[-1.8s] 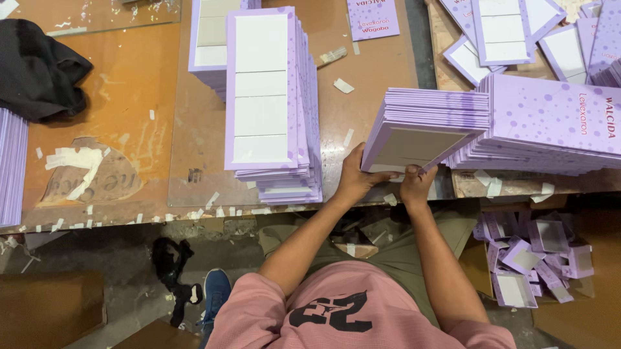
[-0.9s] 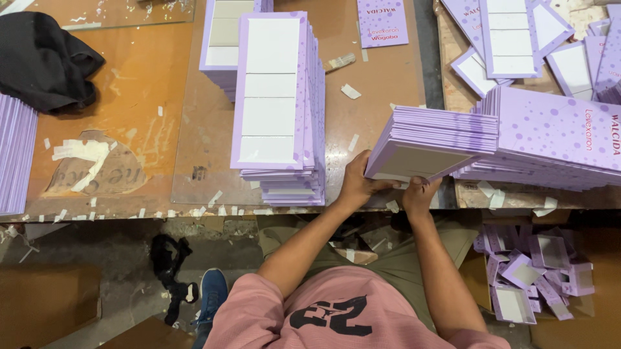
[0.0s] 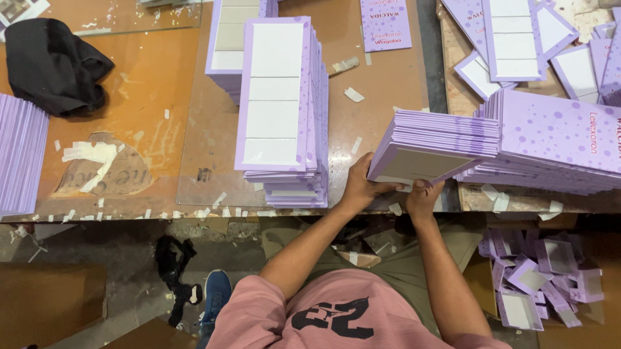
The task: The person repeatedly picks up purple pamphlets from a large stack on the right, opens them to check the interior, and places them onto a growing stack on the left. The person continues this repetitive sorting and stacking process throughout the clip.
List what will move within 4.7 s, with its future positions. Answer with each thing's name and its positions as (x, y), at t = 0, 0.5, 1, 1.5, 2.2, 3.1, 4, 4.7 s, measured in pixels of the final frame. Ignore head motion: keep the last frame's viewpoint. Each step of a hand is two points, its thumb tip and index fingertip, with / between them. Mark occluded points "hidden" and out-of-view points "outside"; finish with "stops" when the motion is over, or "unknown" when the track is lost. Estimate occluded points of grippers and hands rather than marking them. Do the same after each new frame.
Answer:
bundle of purple pamphlets with grey and white panels: (436, 147) (432, 146) (424, 160) (426, 171) (418, 173) (438, 198) (414, 188) (404, 186)
left hand: (402, 186)/(390, 158) (401, 186)/(389, 160) (398, 190)/(387, 165) (400, 198)/(378, 159) (393, 192)/(380, 170) (411, 148)/(417, 151) (434, 212)/(439, 210) (427, 210)/(430, 210)
right hand: (419, 184)/(415, 173) (419, 183)/(413, 174) (429, 195)/(441, 165) (479, 169)/(466, 144) (480, 165)/(455, 156) (484, 239)/(482, 229) (453, 230)/(441, 221) (445, 224)/(435, 221)

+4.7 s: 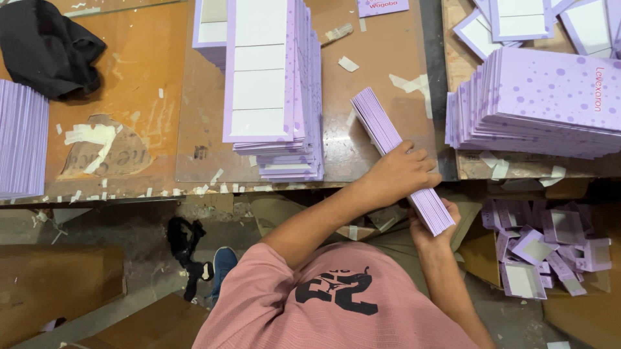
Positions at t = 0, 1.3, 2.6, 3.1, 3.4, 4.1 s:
bundle of purple pamphlets with grey and white panels: (402, 161) (399, 132) (443, 113) (440, 115) (442, 116) (445, 120)
left hand: (424, 183)/(426, 183) (420, 155)/(420, 157) (428, 145)/(424, 100) (408, 149)/(405, 116) (406, 150)/(404, 118) (407, 153)/(403, 125)
right hand: (445, 199)/(435, 196) (434, 185)/(411, 180) (417, 149)/(438, 133) (416, 144)/(421, 138) (417, 145)/(424, 138) (417, 146)/(420, 142)

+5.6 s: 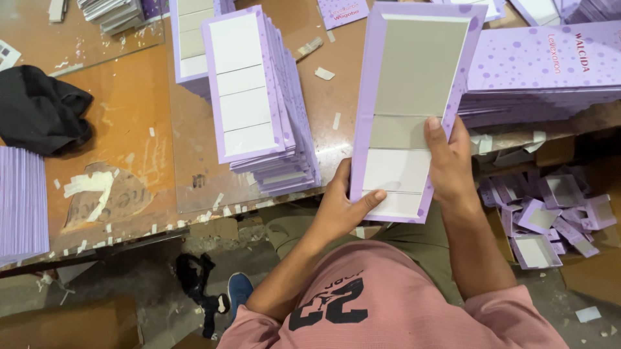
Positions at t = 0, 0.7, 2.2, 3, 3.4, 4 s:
bundle of purple pamphlets with grey and white panels: (412, 111) (246, 71) (236, 73) (251, 79) stops
left hand: (385, 190)/(371, 162) (236, 131)/(241, 122) (205, 102)/(236, 95) (202, 69)/(239, 59) (204, 68)/(240, 60) (206, 72)/(243, 66)
right hand: (433, 119)/(423, 104) (274, 51)/(275, 68) (276, 81)/(257, 69) (269, 24)/(251, 13) (270, 32)/(257, 13) (269, 30)/(249, 16)

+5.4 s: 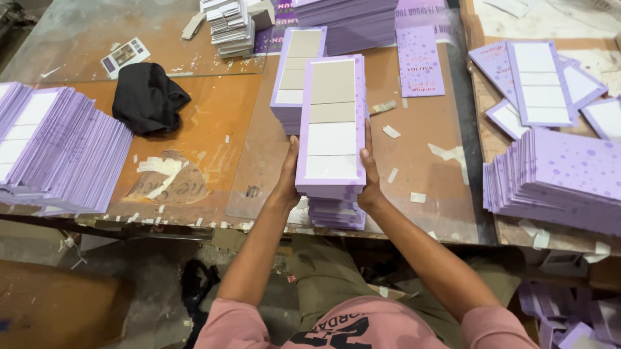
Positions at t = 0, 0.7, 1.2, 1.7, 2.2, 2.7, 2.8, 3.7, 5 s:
bundle of purple pamphlets with grey and white panels: (333, 120) (334, 121) (344, 103) stops
bundle of purple dotted pamphlets: (577, 167) (577, 167) (577, 167) (577, 167) (583, 179) (586, 176) (586, 174) (530, 199) (471, 180)
left hand: (293, 138)/(318, 138) (281, 140)/(312, 140) (200, 239)/(197, 204) (571, 133)/(559, 104) (553, 161)/(530, 137) (562, 168)/(523, 144) (562, 169)/(521, 146) (507, 193)/(491, 187) (477, 156)/(448, 156)
right hand: (364, 150)/(365, 119) (359, 148)/(364, 117) (584, 195)/(593, 186) (564, 199)/(564, 211) (549, 170)/(540, 185) (552, 171)/(551, 185) (554, 173)/(552, 176) (523, 229)/(554, 222) (456, 196)/(507, 184)

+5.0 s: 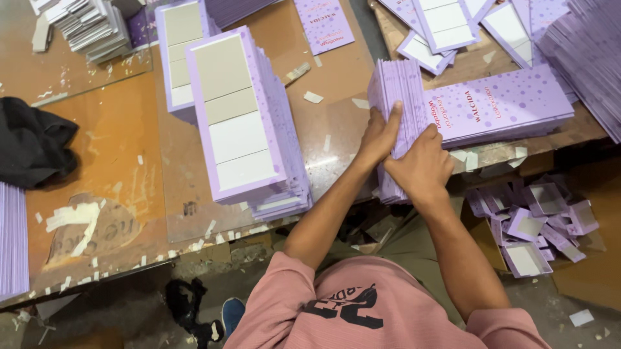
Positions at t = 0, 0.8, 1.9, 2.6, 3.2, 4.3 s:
bundle of purple dotted pamphlets: (401, 126) (412, 120) (407, 120) (407, 122) (407, 154) (409, 129)
purple pamphlet with white panels: hidden (382, 104) (338, 139) stops
purple pamphlet with white panels: hidden hidden (381, 125) (367, 122) (373, 111) (354, 53)
left hand: (398, 108)/(374, 111) (387, 103)/(391, 110) (393, 121)/(373, 102) (373, 123)/(359, 107) (373, 143)/(381, 120) (333, 80)/(333, 70)
right hand: (387, 158)/(430, 132) (402, 156)/(419, 114) stops

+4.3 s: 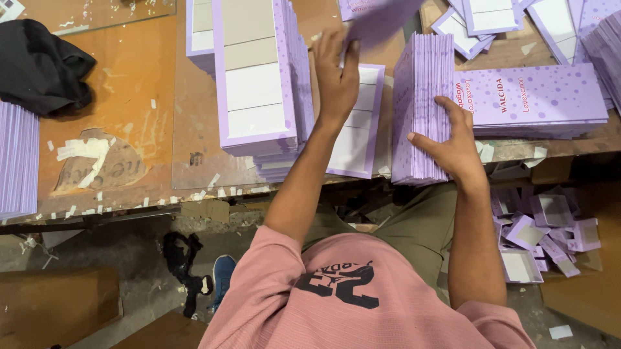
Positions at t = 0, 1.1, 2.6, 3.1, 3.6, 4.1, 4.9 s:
purple pamphlet with white panels: (380, 19) (356, 102) (352, 120) stops
left hand: (354, 47)/(356, 36) (341, 114)/(347, 97) (416, 112)/(395, 88) (411, 105)/(394, 86) (412, 112)/(395, 83) (418, 113)/(413, 87) (394, 113)/(394, 85)

